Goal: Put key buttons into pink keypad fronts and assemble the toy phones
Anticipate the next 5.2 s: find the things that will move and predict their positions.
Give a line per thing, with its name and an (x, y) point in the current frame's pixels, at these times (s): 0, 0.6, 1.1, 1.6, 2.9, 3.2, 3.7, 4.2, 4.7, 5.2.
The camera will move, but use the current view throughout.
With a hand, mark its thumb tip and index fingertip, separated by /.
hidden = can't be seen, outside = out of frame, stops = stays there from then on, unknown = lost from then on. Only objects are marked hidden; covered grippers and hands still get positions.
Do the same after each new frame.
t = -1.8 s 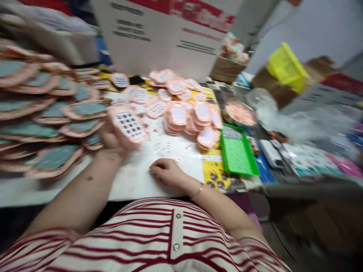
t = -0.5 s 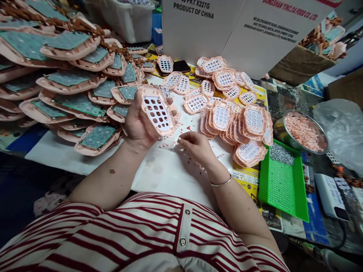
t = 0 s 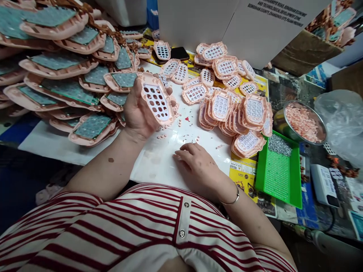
pink keypad front: (157, 101) (176, 119) (177, 117) (132, 84) (127, 84) (135, 89) (165, 111) (175, 117) (181, 117) (185, 122)
white key button sheet: hidden hidden hidden hidden hidden hidden (187, 125) (200, 125) (196, 122) (189, 127)
left hand: (136, 76)/(157, 78) (165, 95)/(181, 94) (167, 95)/(184, 99) (98, 60)/(129, 64) (96, 61)/(125, 63) (105, 66)/(134, 68) (158, 89)/(174, 92) (162, 91)/(182, 98) (176, 111)/(188, 101) (181, 116)/(192, 112)
right hand: (178, 158)/(176, 156) (190, 134)/(182, 129) (180, 143)/(175, 133) (176, 109)/(177, 108) (173, 122)/(171, 118) (167, 139)/(177, 129) (196, 120)/(197, 123) (184, 141)/(187, 117) (189, 129)/(195, 108) (184, 121)/(189, 113)

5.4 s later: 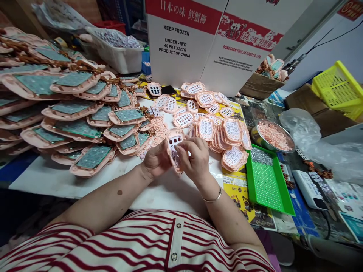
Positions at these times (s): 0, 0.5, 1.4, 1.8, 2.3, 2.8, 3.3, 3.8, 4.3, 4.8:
pink keypad front: (176, 150) (175, 151) (179, 138) (209, 128) stops
pink keypad front: (183, 119) (183, 119) (183, 119) (183, 119) (167, 120) (150, 122) (158, 130) (169, 145) (171, 145) (166, 138)
white key button sheet: (175, 155) (176, 154) (179, 138) (209, 127) stops
left hand: (169, 137)/(179, 136) (168, 132)/(179, 136) (162, 126)/(180, 130) (148, 119)/(160, 121) (153, 120)/(154, 117) (167, 133)/(145, 107) (151, 122)/(162, 117) (161, 140)/(179, 134) (162, 137)/(180, 135) (155, 130)/(173, 127)
right hand: (177, 146)/(177, 145) (180, 162)/(176, 146) (184, 156)/(173, 143) (207, 133)/(205, 135) (178, 123)/(177, 125) (174, 141)/(172, 142) (174, 175)/(174, 176) (180, 158)/(172, 158) (174, 175)/(168, 162) (175, 161)/(172, 146)

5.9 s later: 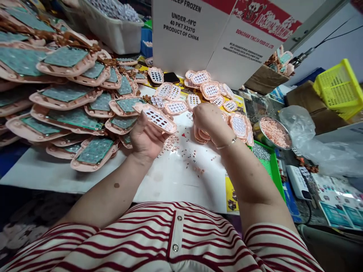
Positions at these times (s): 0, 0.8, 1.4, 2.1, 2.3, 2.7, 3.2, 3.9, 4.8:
pink keypad front: (157, 119) (164, 124) (178, 136) (181, 137) (184, 140) (190, 155) (188, 150) (218, 123) hidden
pink keypad front: (176, 107) (176, 107) (176, 107) (176, 107) (176, 107) (176, 107) (176, 107) (176, 107) (172, 127)
white key button sheet: hidden (195, 97) (210, 138) (217, 145) (219, 140) (190, 152) (188, 150) (218, 122) hidden
left hand: (146, 107)/(156, 103) (158, 115)/(168, 111) (170, 127)/(180, 118) (171, 131)/(179, 119) (172, 133)/(182, 122) (178, 143)/(192, 140) (176, 132)/(189, 134) (175, 124)/(185, 125) (186, 140)/(170, 104)
right hand: (196, 116)/(193, 117) (199, 102)/(201, 93) (212, 146)/(204, 146) (215, 150)/(220, 148) (215, 143)/(212, 138) (192, 142)/(190, 138) (187, 146)/(185, 138) (216, 123)/(216, 128) (178, 125)/(179, 128)

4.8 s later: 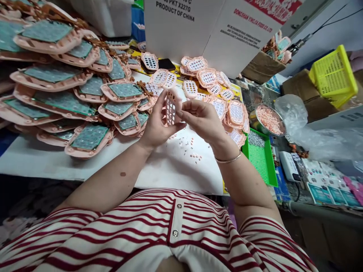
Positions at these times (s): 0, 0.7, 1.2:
pink keypad front: (171, 110) (172, 118) (178, 123)
left hand: (185, 123)/(168, 87) (174, 114)/(181, 106) (180, 121)/(190, 119)
right hand: (177, 105)/(178, 111) (198, 142)/(195, 142) (180, 150)/(178, 137)

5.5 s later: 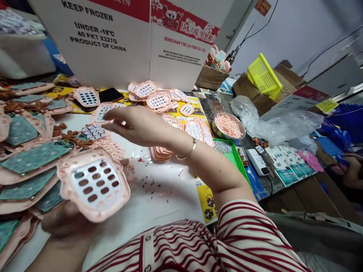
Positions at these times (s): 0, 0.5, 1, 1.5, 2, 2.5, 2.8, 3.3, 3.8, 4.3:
pink keypad front: (95, 184) (6, 178) hidden hidden outside (93, 209) (112, 208) (117, 210) (117, 213) (165, 193)
white key button sheet: hidden hidden hidden hidden (128, 175) (135, 183) (141, 185) (115, 212) (114, 212) (165, 192)
left hand: (79, 193)/(79, 155) outside unknown
right hand: (102, 127)/(107, 126) (166, 171)/(164, 172) (122, 191)/(123, 185) (102, 191)/(100, 177) (131, 176)/(131, 175) (144, 183)/(148, 176) (150, 191)/(149, 187) (137, 227)/(119, 228) (129, 254)/(115, 234) (173, 217)/(163, 206)

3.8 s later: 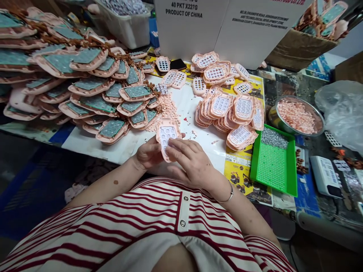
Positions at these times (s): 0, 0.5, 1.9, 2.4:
pink keypad front: (169, 140) (200, 151) (208, 157) (208, 157)
white key button sheet: (168, 138) (200, 151) (208, 157) (208, 157)
green plastic screw tray: (274, 159) (274, 159) (263, 167) (251, 170)
left hand: (165, 144)/(175, 133) (189, 156)/(191, 152) (249, 192)/(252, 194) (232, 181)/(233, 188)
right hand: (170, 165)/(166, 149) (201, 171)/(195, 159) (312, 205)/(320, 198) (272, 193)/(270, 182)

